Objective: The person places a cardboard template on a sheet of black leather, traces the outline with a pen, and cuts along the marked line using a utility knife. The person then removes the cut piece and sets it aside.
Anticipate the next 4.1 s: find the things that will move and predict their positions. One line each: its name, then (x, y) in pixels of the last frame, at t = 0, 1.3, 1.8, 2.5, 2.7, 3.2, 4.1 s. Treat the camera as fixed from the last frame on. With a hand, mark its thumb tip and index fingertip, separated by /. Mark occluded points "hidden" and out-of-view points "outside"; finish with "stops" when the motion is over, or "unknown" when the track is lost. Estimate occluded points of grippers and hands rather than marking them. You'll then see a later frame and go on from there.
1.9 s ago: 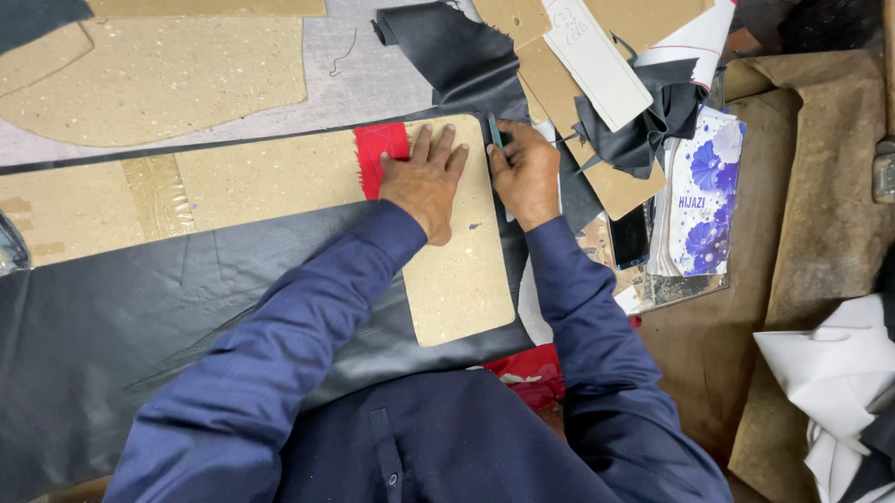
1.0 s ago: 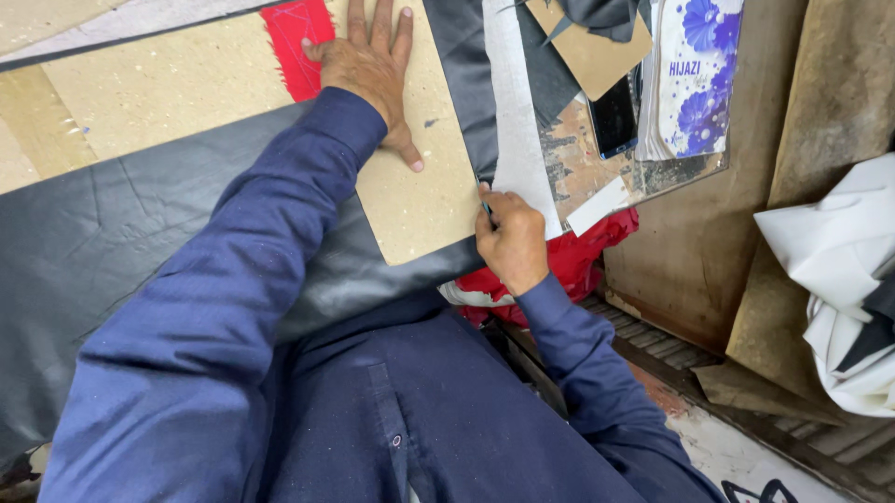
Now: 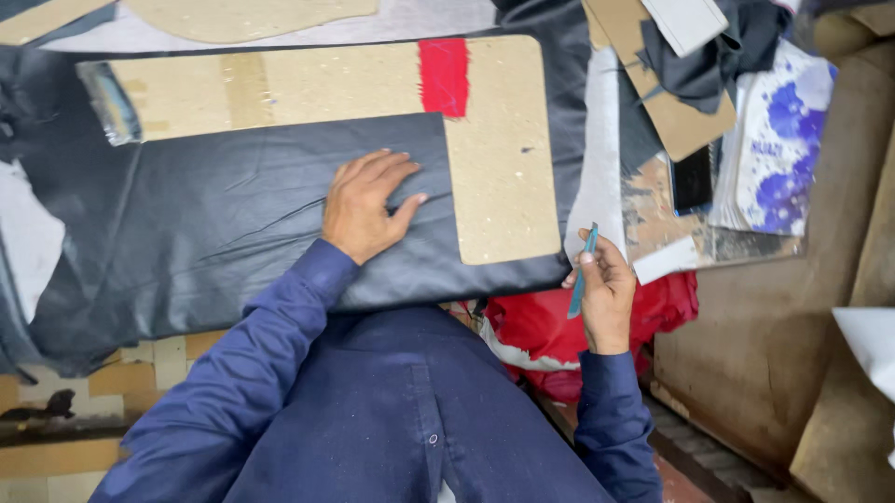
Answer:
L-shaped cardboard template with red tape: (371, 81) (342, 75) (345, 74) (341, 70) (335, 69) (308, 82) (308, 82)
teal-handled cutting knife: (583, 271) (552, 250) (551, 253) (553, 255) (552, 255) (555, 251) (453, 135)
black leather sheet: (273, 210) (300, 209) (297, 209) (292, 204) (289, 204) (200, 197) (200, 197)
left hand: (415, 195)/(408, 166) (166, 144)/(135, 105) (166, 146)/(131, 108) (168, 144)/(134, 107) (165, 145)/(134, 107) (164, 144)/(132, 103) (421, 191)/(441, 85)
right hand: (578, 255)/(582, 235) (516, 261)/(541, 216) (516, 264)/(541, 218) (518, 263)/(540, 219) (518, 263)/(541, 220) (518, 264)/(541, 218) (451, 153)/(455, 118)

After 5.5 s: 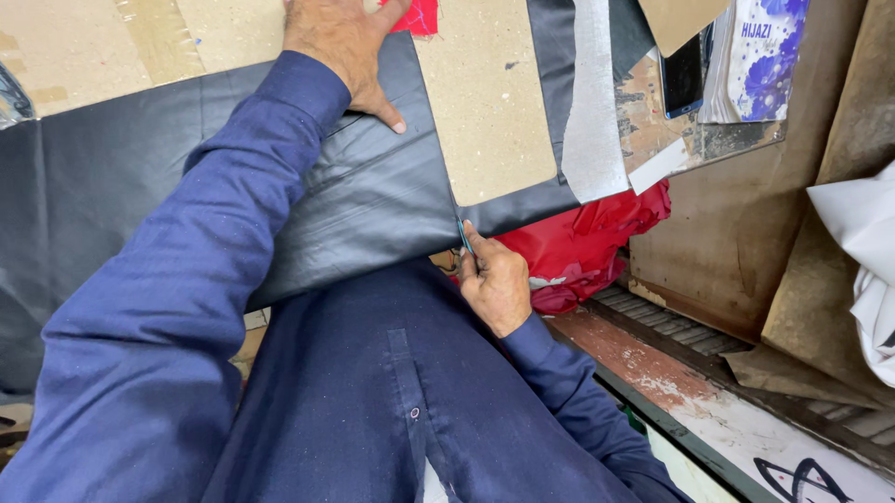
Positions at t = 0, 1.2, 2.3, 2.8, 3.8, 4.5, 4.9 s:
teal-handled cutting knife: (466, 240) (479, 219) (601, 193) (568, 204) (579, 212) (532, 109) (547, 95)
left hand: (395, 129)/outside (473, 244)/(470, 199) (475, 246)/(473, 201) (545, 179)/(560, 163) (542, 179)/(560, 160) (58, 106)/(5, 58) (90, 88)/(36, 66)
right hand: (465, 251)/(465, 222) (499, 219)/(486, 217) (614, 194)/(608, 186) (564, 213)/(567, 185) (582, 215)/(579, 190) (514, 100)/(521, 83) (530, 95)/(546, 80)

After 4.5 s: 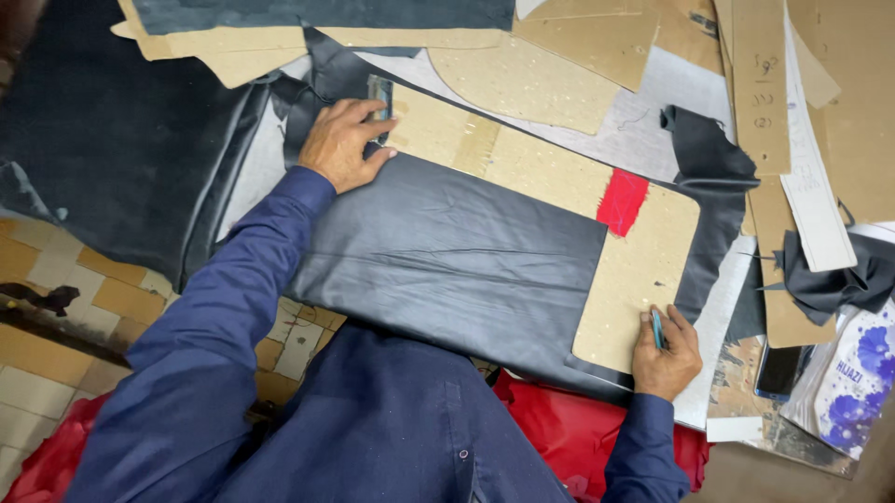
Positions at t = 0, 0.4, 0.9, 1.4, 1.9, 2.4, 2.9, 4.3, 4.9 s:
teal-handled cutting knife: (657, 330) (673, 327) (530, 143) (365, 64) (355, 63) (438, 100) (551, 147) (724, 216) (682, 285)
left hand: (392, 153)/(392, 121) (412, 154)/(396, 129) (429, 153)/(403, 105) (422, 165)/(392, 117) (424, 163)/(385, 119) (432, 157)/(384, 101) (423, 165)/(379, 112) (397, 170)/(364, 119) (378, 132)/(335, 70)
right hand: (647, 315)/(658, 308) (661, 319)/(677, 317) (533, 154)/(527, 127) (381, 79)/(370, 64) (374, 80)/(363, 62) (454, 112)/(444, 100) (566, 158)/(555, 146) (741, 226)/(735, 220) (660, 273)/(677, 267)

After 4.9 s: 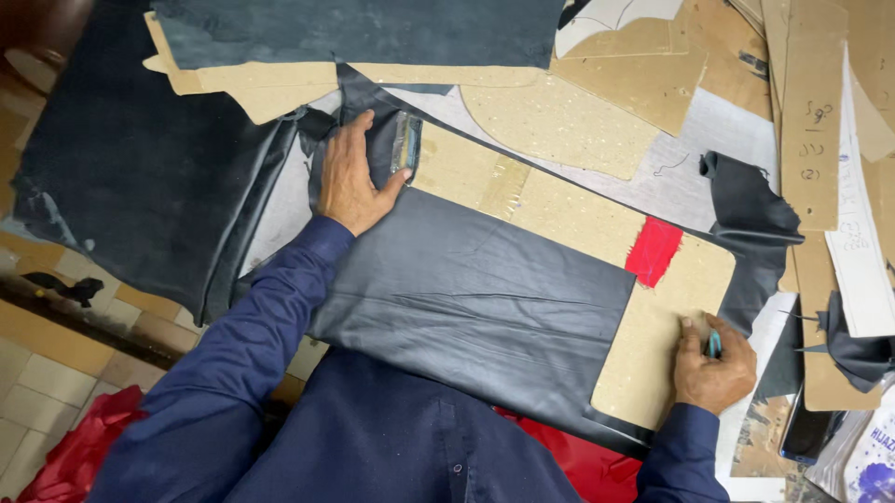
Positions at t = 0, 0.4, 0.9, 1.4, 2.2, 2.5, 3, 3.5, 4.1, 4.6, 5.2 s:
teal-handled cutting knife: (713, 342) (697, 339) (696, 341) (701, 309) (321, 164) (320, 163) (372, 180) (395, 188) (387, 183) (411, 193) (556, 248)
left hand: (408, 172)/(368, 110) (361, 114)/(336, 60) (352, 81)/(349, 70) (314, 161)/(326, 126) (317, 194)/(328, 140) (316, 194)/(325, 141) (314, 196)/(327, 144) (369, 220)/(397, 167) (375, 228)/(409, 171) (377, 227)/(405, 173) (362, 234)/(385, 182)
right hand: (690, 327)/(709, 323) (683, 329)/(698, 324) (683, 330)/(697, 324) (670, 308)/(691, 302) (344, 177)/(329, 162) (343, 179)/(326, 161) (395, 198)/(378, 180) (414, 207)/(400, 188) (407, 199)/(395, 183) (435, 215)/(421, 194) (575, 268)/(562, 248)

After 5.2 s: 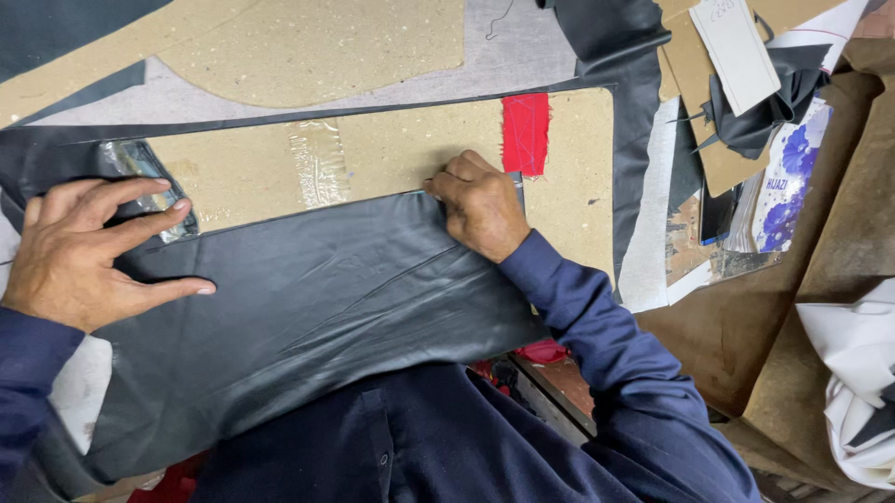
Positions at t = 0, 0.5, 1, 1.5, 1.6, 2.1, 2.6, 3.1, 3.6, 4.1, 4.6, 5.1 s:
L-shaped cardboard template with red tape: (434, 140) (434, 140) (434, 140) (417, 138) (393, 141) (360, 150) (354, 153) (316, 166) stops
teal-handled cutting knife: (422, 190) (530, 170) (582, 173) (596, 180) (583, 182) (564, 185) (566, 184) (385, 123) outside (161, 115) (54, 271) (42, 267)
left hand: (198, 297)/(176, 220) (201, 284)/(184, 200) (213, 283)/(186, 208) (173, 243)/(153, 213) (143, 248)/(124, 217) (98, 253)/(89, 226) (91, 255)/(90, 226) (79, 231)/(60, 202) (48, 213)/(40, 191) (25, 218)/(32, 183) (47, 238)/(43, 176) (71, 239)/(65, 183)
right hand: (455, 200)/(429, 187) (554, 170)/(540, 168) (568, 178)/(574, 163) (558, 190)/(583, 161) (547, 193)/(569, 163) (539, 191)/(554, 169) (541, 190)/(555, 171) (392, 141)/(384, 115) (4, 146)/outside (184, 105)/(154, 104) (96, 270)/(51, 266) (81, 264)/(43, 259)

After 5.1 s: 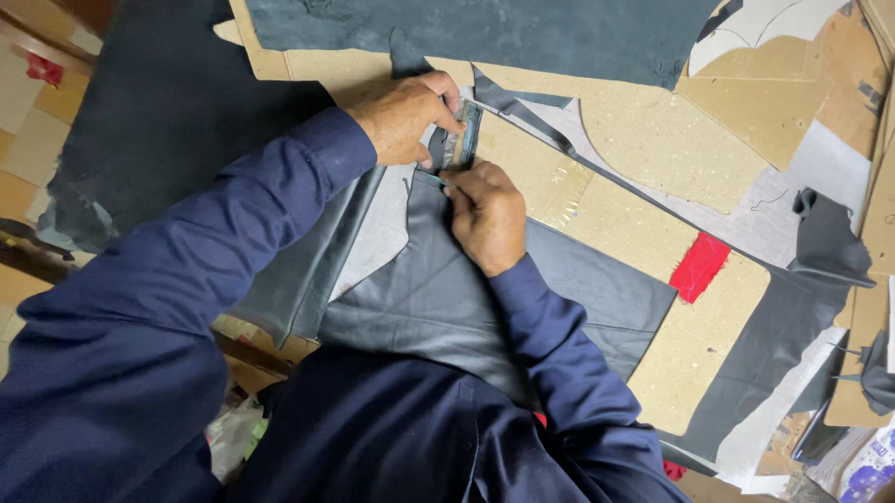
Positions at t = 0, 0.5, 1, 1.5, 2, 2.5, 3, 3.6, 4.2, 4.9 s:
L-shaped cardboard template with red tape: (636, 231) (636, 231) (636, 231) (636, 231) (636, 231) (636, 231) (636, 231) (636, 231) (652, 242) (654, 245)
teal-handled cutting knife: (438, 179) (441, 177) (492, 202) (594, 173) (509, 90) (503, 47) outside (610, 224) (726, 327) (754, 334)
left hand: (425, 166)/(459, 134) (446, 158)/(460, 131) (438, 165)/(462, 135) (458, 207)/(475, 186) (496, 239)/(484, 192) (496, 234)/(484, 192) (494, 234)/(483, 193) (467, 193)/(449, 142) (434, 133)/(426, 107) (453, 116)/(438, 114)
right hand: (455, 191)/(448, 175) (450, 185)/(442, 173) (514, 209)/(504, 206) (583, 182)/(576, 162) (474, 154)/(443, 152) (481, 118)/(455, 122) (506, 73)/(469, 68) (588, 215)/(604, 190) (680, 311)/(740, 319) (717, 320)/(745, 322)

